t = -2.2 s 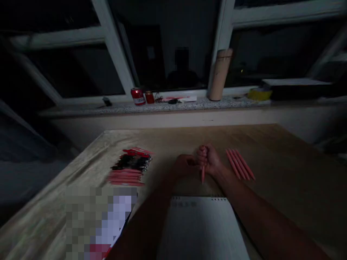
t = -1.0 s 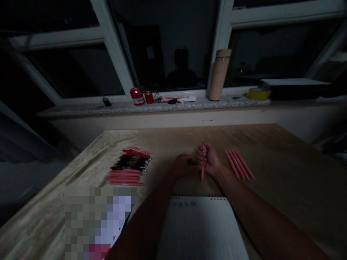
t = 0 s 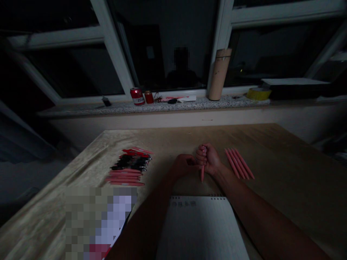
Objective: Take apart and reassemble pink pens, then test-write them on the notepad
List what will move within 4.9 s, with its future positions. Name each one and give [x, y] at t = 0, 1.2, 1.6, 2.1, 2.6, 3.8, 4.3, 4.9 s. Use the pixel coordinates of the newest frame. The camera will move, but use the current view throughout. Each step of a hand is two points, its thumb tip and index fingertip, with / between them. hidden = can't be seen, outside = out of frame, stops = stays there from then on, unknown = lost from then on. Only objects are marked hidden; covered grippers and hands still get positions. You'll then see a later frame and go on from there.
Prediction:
pink pen barrel: [203, 162] [203, 162] [203, 162] [203, 161] [206, 153] [191, 156] stops
pink pen tip section: [202, 175] [202, 175] [202, 175] [202, 174] [200, 161] [182, 157] stops
left hand: [203, 168]/[196, 168] [202, 168]/[196, 168] [202, 167]/[196, 168] [202, 167]/[196, 168] [202, 166]/[199, 167] [187, 159]/[187, 158] [183, 154]/[183, 156] [183, 151]/[182, 159]
right hand: [202, 146]/[205, 149] [202, 145]/[205, 150] [202, 144]/[205, 149] [203, 143]/[205, 149] [213, 141]/[212, 148] [191, 159]/[190, 158] stops

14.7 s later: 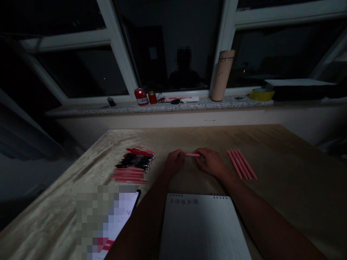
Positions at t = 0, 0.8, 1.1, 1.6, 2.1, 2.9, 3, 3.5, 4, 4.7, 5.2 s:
pink pen tip section: [187, 155] [185, 149] [191, 144] [195, 142] [194, 142] [194, 141] [194, 140] [191, 137] [187, 133] [179, 148] hidden
left hand: [185, 152]/[184, 160] [186, 150]/[185, 154] [192, 145]/[190, 147] [194, 147]/[197, 143] [195, 147]/[195, 144] [195, 145]/[194, 139] [195, 144]/[194, 139] [193, 142]/[191, 135] [190, 137]/[187, 130] [180, 151]/[178, 151] [178, 160]/[176, 158]

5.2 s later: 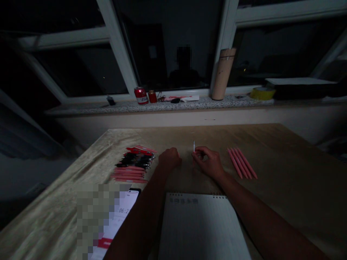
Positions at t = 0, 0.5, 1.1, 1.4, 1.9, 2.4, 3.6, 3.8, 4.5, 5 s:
white pen refill: [194, 147] [194, 147] [194, 148] [194, 148] [194, 147] [194, 147] [194, 147] [194, 147] [192, 143] [184, 153]
left hand: [178, 159]/[177, 157] [180, 158]/[176, 157] [192, 145]/[193, 142] [193, 145]/[194, 144] [187, 138]/[186, 138] [181, 153]/[182, 152] [183, 154]/[184, 152] [187, 149]/[189, 146] [191, 141]/[191, 141] [184, 147]/[185, 146]

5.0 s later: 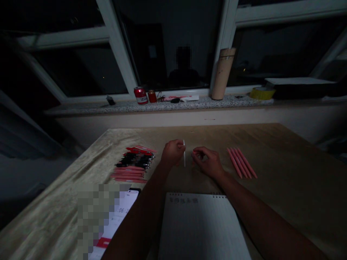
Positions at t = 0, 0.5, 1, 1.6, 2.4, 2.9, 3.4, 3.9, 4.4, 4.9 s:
white pen refill: [184, 153] [185, 163] [186, 166] stops
left hand: [184, 147]/[185, 146] [187, 155]/[183, 152] [186, 157]/[184, 153] [187, 159]/[184, 154] [184, 156]/[187, 153] [191, 155]/[190, 155] [191, 154]/[190, 155] [188, 154]/[190, 154] [187, 155]/[190, 154] [192, 157]/[190, 156]

